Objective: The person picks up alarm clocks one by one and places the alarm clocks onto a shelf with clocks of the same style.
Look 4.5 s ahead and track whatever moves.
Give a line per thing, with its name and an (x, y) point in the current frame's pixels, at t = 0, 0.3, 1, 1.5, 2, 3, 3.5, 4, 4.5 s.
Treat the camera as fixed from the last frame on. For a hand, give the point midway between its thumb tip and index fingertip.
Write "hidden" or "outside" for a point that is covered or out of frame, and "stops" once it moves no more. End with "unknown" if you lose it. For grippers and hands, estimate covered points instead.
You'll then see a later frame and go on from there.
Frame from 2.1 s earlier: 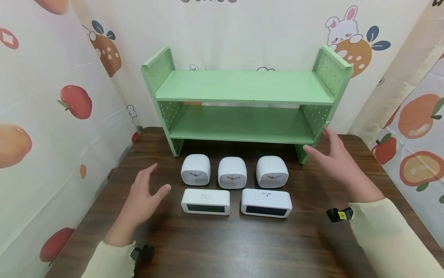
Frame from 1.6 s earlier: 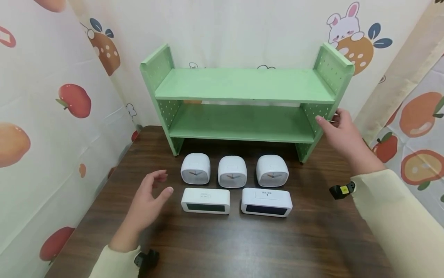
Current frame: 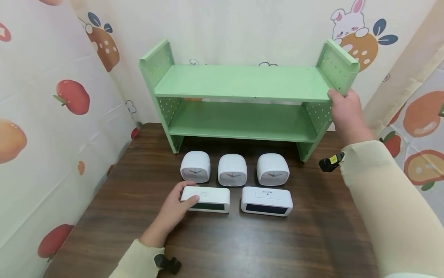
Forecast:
cream-white rectangular digital alarm clock: (205, 200) (206, 199) (205, 200) (205, 200) (205, 197) (224, 138) (250, 97) (274, 63) (274, 69)
left hand: (196, 190) (198, 190) (194, 189) (194, 189) (192, 186) (207, 123) (233, 80) (256, 43) (259, 50)

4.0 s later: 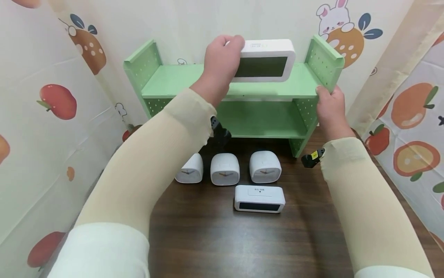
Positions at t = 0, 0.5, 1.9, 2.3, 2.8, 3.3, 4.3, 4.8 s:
cream-white rectangular digital alarm clock: (259, 61) (261, 67) (268, 71) (274, 70) stops
left hand: (241, 41) (245, 48) (254, 54) (259, 53) (258, 48) (225, 28) (215, 113) (242, 170)

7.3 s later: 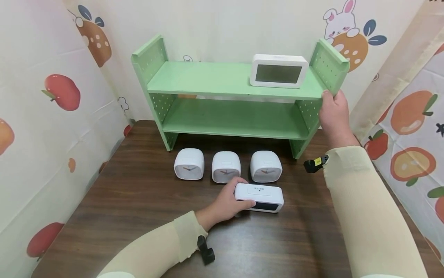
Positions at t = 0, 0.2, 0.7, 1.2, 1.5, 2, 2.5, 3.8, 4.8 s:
bluish-white rectangular digital alarm clock: (259, 198) (259, 199) (259, 199) (258, 202) (258, 203) (242, 187) (222, 154) (192, 78) (195, 64)
left hand: (252, 195) (252, 195) (252, 195) (251, 194) (250, 194) (234, 178) (212, 144) (181, 61) (186, 49)

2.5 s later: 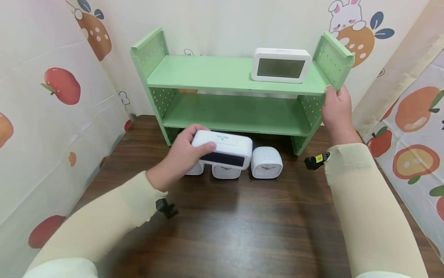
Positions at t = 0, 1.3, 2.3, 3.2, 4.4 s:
bluish-white rectangular digital alarm clock: (222, 150) (192, 72) (195, 59) stops
left hand: (212, 140) (181, 55) (186, 43) (186, 41) (160, 30)

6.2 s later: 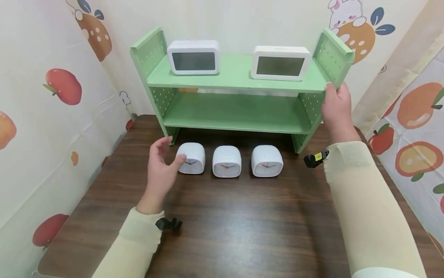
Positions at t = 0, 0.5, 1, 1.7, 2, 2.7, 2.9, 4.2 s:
white rounded analog alarm clock: (191, 158) (191, 158) (191, 157) (190, 155) (188, 155) (188, 151) (188, 145) (195, 115)
left hand: (174, 146) (191, 158) (190, 159) (189, 155) (188, 154) (187, 150) (186, 144) (193, 113)

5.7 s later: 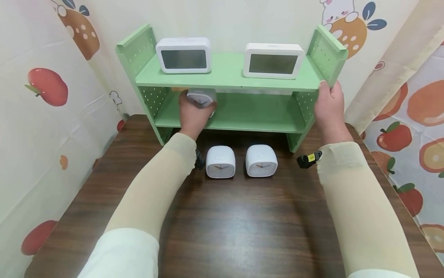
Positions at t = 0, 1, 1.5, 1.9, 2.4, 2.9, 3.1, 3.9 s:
left hand: (202, 94) (207, 90) (207, 91) (203, 86) (187, 89) (153, 92) (121, 74) (131, 55)
right hand: (326, 73) (325, 74) (325, 74) (324, 73) (324, 73) (327, 84) (327, 100) (296, 148)

